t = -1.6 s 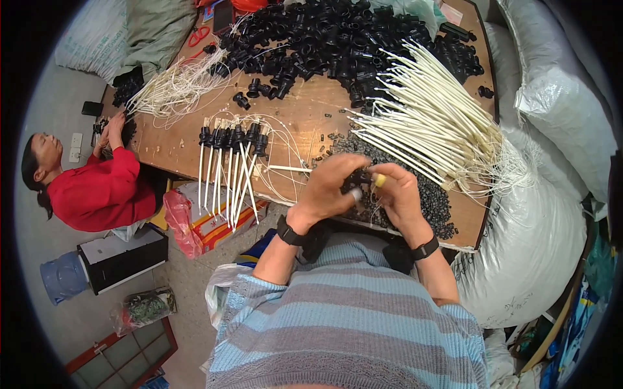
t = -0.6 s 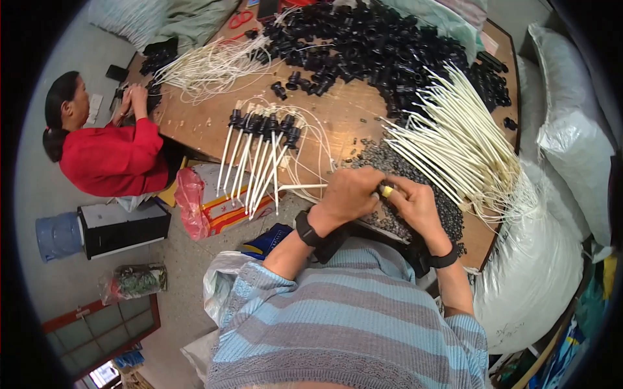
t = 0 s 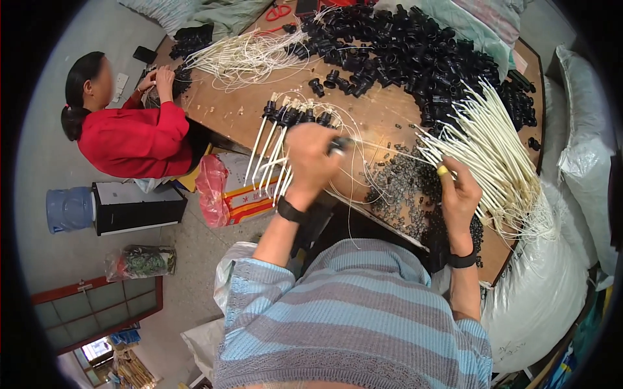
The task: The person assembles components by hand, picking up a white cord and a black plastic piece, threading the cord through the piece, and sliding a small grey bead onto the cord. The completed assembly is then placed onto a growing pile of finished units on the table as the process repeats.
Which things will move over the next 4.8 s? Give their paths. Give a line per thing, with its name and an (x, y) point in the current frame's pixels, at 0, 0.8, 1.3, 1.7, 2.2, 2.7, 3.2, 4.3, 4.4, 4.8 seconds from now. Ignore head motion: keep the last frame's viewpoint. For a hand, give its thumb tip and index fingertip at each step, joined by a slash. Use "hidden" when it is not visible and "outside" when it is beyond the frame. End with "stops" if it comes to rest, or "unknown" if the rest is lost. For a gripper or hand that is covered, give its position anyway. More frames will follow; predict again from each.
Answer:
black plastic socket: (339, 146) (327, 135) stops
white sleeved cord: (277, 161) (308, 162) stops
black plastic socket: hidden hidden (368, 135) (374, 139) (380, 150) (388, 160) (382, 159) (406, 188) (403, 187) (406, 192)
white sleeved cord: hidden (437, 175) (427, 167) (416, 169) (418, 172) (421, 181) (399, 148) (337, 189) (333, 193) (333, 197)
black plastic socket: hidden (370, 100) (402, 114) stops
left hand: (337, 147)/(340, 136) (381, 127)/(390, 120) (367, 137)/(380, 122) (379, 144)/(383, 130) (382, 160)/(391, 143) (383, 165)/(397, 155) (390, 167)/(388, 161) (389, 195)/(411, 177) (390, 200)/(412, 180) (395, 191)/(402, 189)
right hand: (434, 173)/(435, 161) (461, 194)/(464, 193) (443, 203)/(441, 190) (435, 205)/(431, 189) (440, 211)/(436, 193) (440, 204)/(451, 172) (435, 206)/(433, 199) (416, 201)/(412, 186) (413, 208)/(408, 192) (410, 202)/(408, 192)

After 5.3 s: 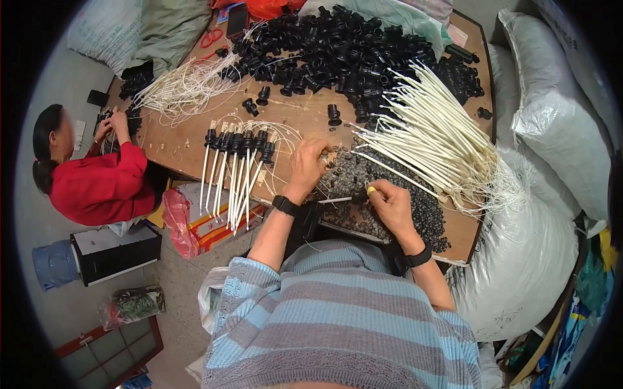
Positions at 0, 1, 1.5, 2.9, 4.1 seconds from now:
black plastic socket: (359, 196) (350, 181) (353, 184) (364, 192) (268, 156)
white sleeved cord: (335, 200) (294, 193) (298, 191) (298, 190) (234, 197)
left hand: (320, 160)/(328, 150) (355, 180)/(358, 157) (354, 183)/(360, 173) (360, 197)/(369, 176) (269, 159)/(265, 146)
right hand: (370, 191)/(368, 189) (366, 181)/(360, 186) (364, 184)/(361, 183) (380, 189)/(374, 178) (385, 181)/(387, 171)

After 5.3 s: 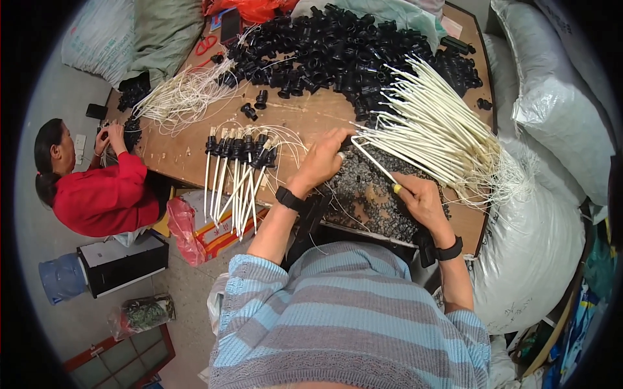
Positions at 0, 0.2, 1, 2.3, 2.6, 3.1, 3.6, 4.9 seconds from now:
black plastic socket: (346, 141) (353, 157) (341, 171) (353, 190) (352, 190) (368, 193) (370, 186) (352, 177)
white sleeved cord: (375, 162) (370, 179) (356, 155) (291, 202) (289, 199) (334, 208) (338, 191) (312, 167)
left hand: (339, 152)/(351, 138) (347, 160)/(356, 160) (351, 179)/(352, 172) (345, 187)/(351, 179) (348, 188)/(351, 185) (318, 144)/(328, 136) (337, 156)/(344, 154) (352, 175)/(356, 170)
right hand: (400, 188)/(394, 173) (390, 196)/(385, 170) (362, 198)/(368, 193) (364, 200)/(368, 190) (362, 196)/(360, 183) (378, 187)/(377, 186) (380, 181)/(378, 181) (372, 182)/(380, 180)

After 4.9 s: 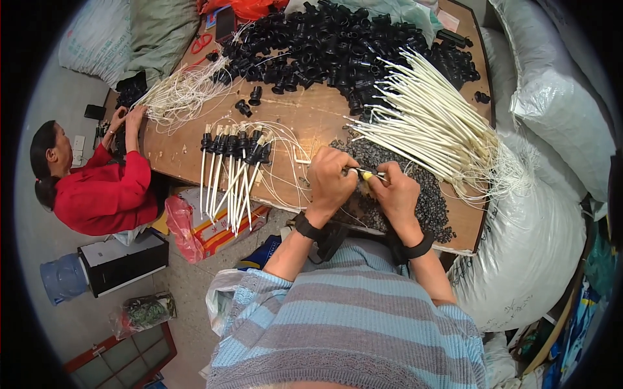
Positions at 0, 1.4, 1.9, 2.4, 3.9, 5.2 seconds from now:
black plastic socket: (347, 171) (253, 144) (253, 154) stops
white sleeved cord: (304, 161) (214, 189) hidden hidden hidden hidden
black plastic socket: hidden hidden (356, 107) (321, 134) (342, 164) (352, 186)
white sleeved cord: hidden hidden (389, 148) (366, 144) (357, 146) (338, 198)
left hand: (348, 169)/(352, 165) (248, 149)/(245, 139) (345, 115)/(354, 100) (320, 141)/(326, 124) (343, 174)/(347, 161) (340, 174)/(349, 168)
right hand: (368, 177)/(376, 174) (374, 162)/(373, 152) (420, 167)/(423, 162) (398, 168)/(396, 157) (361, 185)/(363, 177) (362, 187)/(358, 180)

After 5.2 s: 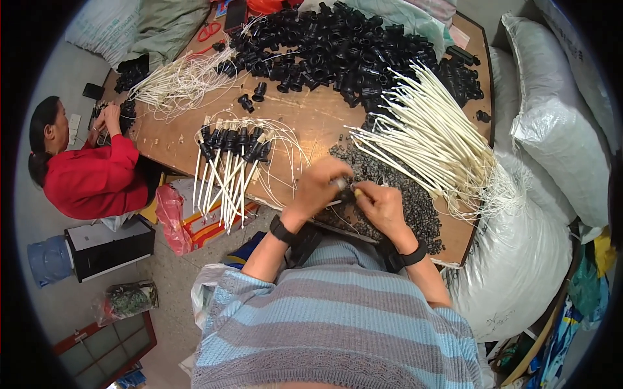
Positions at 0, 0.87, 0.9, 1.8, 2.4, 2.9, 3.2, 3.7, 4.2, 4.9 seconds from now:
black plastic socket: (349, 193) (353, 178) (353, 178) (344, 177) (361, 188) (356, 186) (245, 151) hidden hidden hidden
white sleeved cord: (333, 203) (291, 189) (291, 189) (291, 211) (283, 199) (275, 189) (204, 198) hidden hidden hidden
bunch of assembled sockets and cords: (228, 158) (228, 158) (228, 158) (228, 158) (228, 158) (228, 158) (228, 158) (239, 151) stops
left hand: (338, 179)/(347, 174) (357, 176)/(361, 167) (358, 176)/(362, 166) (349, 176)/(352, 171) (354, 193)/(360, 180) (341, 193)/(346, 186) (241, 155)/(237, 144) (211, 142)/(203, 127) (212, 144)/(200, 120) (209, 157)/(208, 137)
right hand: (358, 194)/(355, 187) (364, 182)/(358, 182) (365, 182)/(359, 181) (364, 188)/(364, 184) (370, 194)/(369, 180) (355, 196)/(359, 192) (380, 155)/(380, 149) (327, 201)/(329, 196) (311, 201)/(311, 192) (291, 157)/(290, 146)

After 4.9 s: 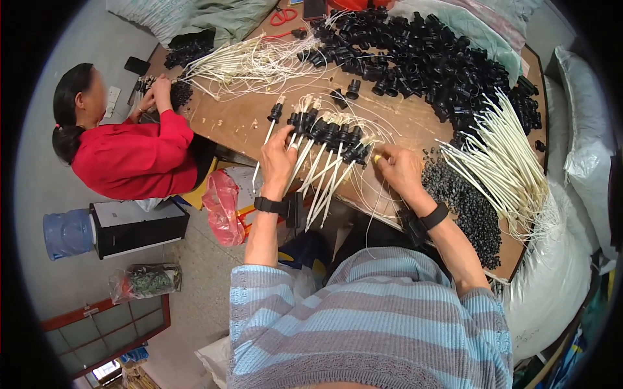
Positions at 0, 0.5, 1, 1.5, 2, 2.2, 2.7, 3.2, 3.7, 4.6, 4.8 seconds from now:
left hand: (288, 147)/(290, 126) (280, 147)/(276, 128) (374, 173)/(397, 164) (371, 176)/(385, 158) (371, 188)/(382, 178) (363, 187)/(373, 178) (391, 142)/(401, 131) (407, 137)/(424, 120) (387, 173)/(394, 167) (415, 126)/(420, 114) (401, 138)/(403, 128)
right hand: (379, 160)/(378, 149) (385, 168)/(387, 163) (436, 191)/(436, 185) (426, 189)/(426, 182) (399, 181)/(399, 178) (413, 181)/(414, 183) (432, 191)/(434, 183) (465, 203)/(469, 192) (486, 203)/(488, 200) (480, 209)/(484, 204) (479, 203)/(483, 199)

